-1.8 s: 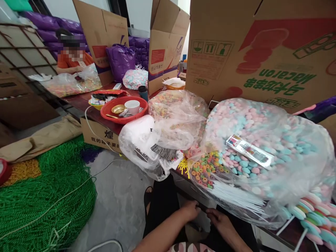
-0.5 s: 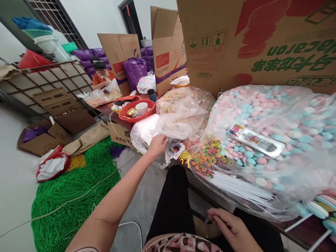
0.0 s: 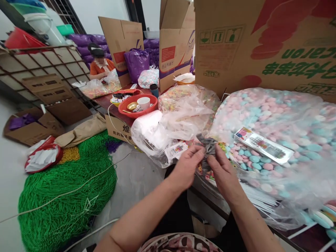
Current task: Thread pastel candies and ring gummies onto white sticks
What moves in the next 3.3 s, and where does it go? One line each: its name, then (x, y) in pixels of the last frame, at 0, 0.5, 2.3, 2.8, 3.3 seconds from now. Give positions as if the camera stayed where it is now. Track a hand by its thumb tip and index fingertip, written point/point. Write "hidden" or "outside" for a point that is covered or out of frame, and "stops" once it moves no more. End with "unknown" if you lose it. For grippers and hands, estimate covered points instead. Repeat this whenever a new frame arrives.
gray striped cloth: (207, 149) (239, 161) (211, 172) (231, 160) (214, 157)
left hand: (206, 149)/(208, 151) (257, 196)/(249, 166) (216, 159)/(224, 159) unknown
right hand: (208, 154)/(210, 140) (249, 151)/(235, 152) (217, 175)/(215, 160) (248, 164)/(234, 164) (227, 179)/(224, 162)

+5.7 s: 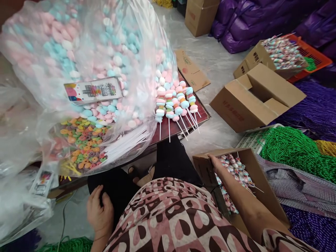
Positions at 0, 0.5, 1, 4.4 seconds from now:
left hand: (107, 192)/(104, 185) (106, 185)/(102, 180) (109, 178)/(105, 174) unknown
right hand: (208, 151)/(206, 153) (222, 158)/(219, 159) (262, 218)/(259, 220) unknown

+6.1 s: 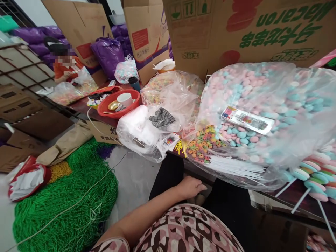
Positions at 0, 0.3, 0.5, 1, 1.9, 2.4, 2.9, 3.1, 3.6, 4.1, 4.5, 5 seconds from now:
clear printed candy wrapper: hidden hidden hidden (174, 139) (237, 173) (247, 181) (248, 174) (247, 168) (240, 161) (238, 161) (244, 170) (253, 175)
pastel candy skewer: hidden hidden hidden hidden (300, 167) (300, 167) (300, 167) (298, 165) (333, 175) (283, 191) (275, 194) (269, 196)
left hand: (205, 186)/(200, 191) (196, 167)/(193, 179) (175, 139)/(174, 140) (171, 136)/(170, 139) (233, 175)/(226, 177) (247, 180)/(239, 180) (247, 172)/(245, 174) (244, 168)/(243, 169) (237, 159)/(236, 161) (235, 158)/(236, 161) (247, 169)/(245, 171) (257, 174)/(254, 176)

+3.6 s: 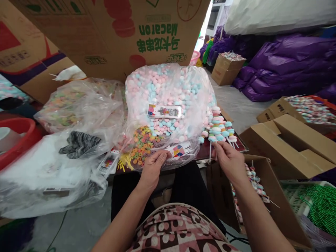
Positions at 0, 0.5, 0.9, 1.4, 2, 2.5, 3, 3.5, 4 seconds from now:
clear printed candy wrapper: (170, 153) (168, 154) (172, 160) (177, 161) (168, 144) (157, 141) (154, 144) (155, 145) (161, 144)
pastel candy skewer: (213, 133) (198, 159) (197, 164) (195, 167) (187, 160) (181, 159) (178, 159) (173, 159) (174, 156)
left hand: (166, 153)/(169, 154) (164, 153)/(168, 154) (172, 158)/(174, 159) (177, 160)/(179, 160) (175, 151)/(179, 135) (176, 153)/(177, 141) (164, 144)/(169, 143) (166, 146)/(171, 146) (165, 155)/(171, 139)
right hand: (214, 144)/(210, 147) (220, 177)/(213, 175) (224, 176)/(218, 173) (216, 175)/(213, 175) (203, 172)/(199, 171) (198, 173)/(194, 177) (195, 172)/(191, 176) (187, 174)/(183, 176) (185, 171)/(181, 176)

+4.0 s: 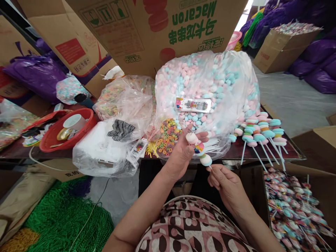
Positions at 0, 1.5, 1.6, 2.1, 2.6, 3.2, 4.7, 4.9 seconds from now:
clear printed candy wrapper: (189, 134) (188, 139) (184, 136) (186, 136) (182, 136) (175, 137) (181, 143) (186, 138)
pastel candy skewer: (200, 149) (196, 148) (194, 148) (191, 143) (188, 144) (185, 145) (185, 149) (190, 143)
left hand: (194, 145)/(200, 131) (199, 146)/(202, 138) (197, 141)/(201, 142) (208, 150)/(211, 154) (193, 142)/(198, 141) (183, 134)/(188, 136) (186, 138)/(189, 144) (194, 145)/(193, 139)
right hand: (211, 165)/(206, 170) (207, 163)/(203, 168) (206, 163)/(200, 169) (205, 164)/(199, 163) (202, 165)/(196, 167) (204, 166)/(202, 162) (199, 167)/(194, 171) (202, 163)/(197, 161)

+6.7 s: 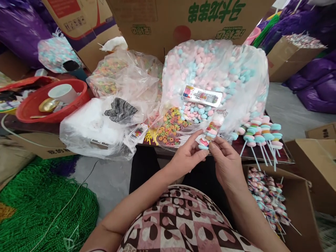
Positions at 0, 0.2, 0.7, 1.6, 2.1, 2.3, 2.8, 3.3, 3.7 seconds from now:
clear printed candy wrapper: (212, 130) (211, 129) (206, 131) (207, 134) (207, 134) (206, 134) (205, 135) (208, 136) (209, 136)
left hand: (209, 150)/(204, 129) (207, 146)/(207, 135) (201, 148)/(200, 134) (202, 144)/(201, 136) (204, 146)/(202, 138) (202, 145)/(201, 136) (202, 143)/(201, 135) (203, 146)/(202, 138) (205, 146)/(203, 153)
right hand: (208, 142)/(209, 135) (209, 145)/(208, 137) (205, 146)/(203, 144) (208, 146)/(206, 147) (210, 148)/(209, 145) (207, 147)/(205, 144) (208, 146)/(205, 145) (207, 151)/(204, 150) (207, 151)/(206, 150)

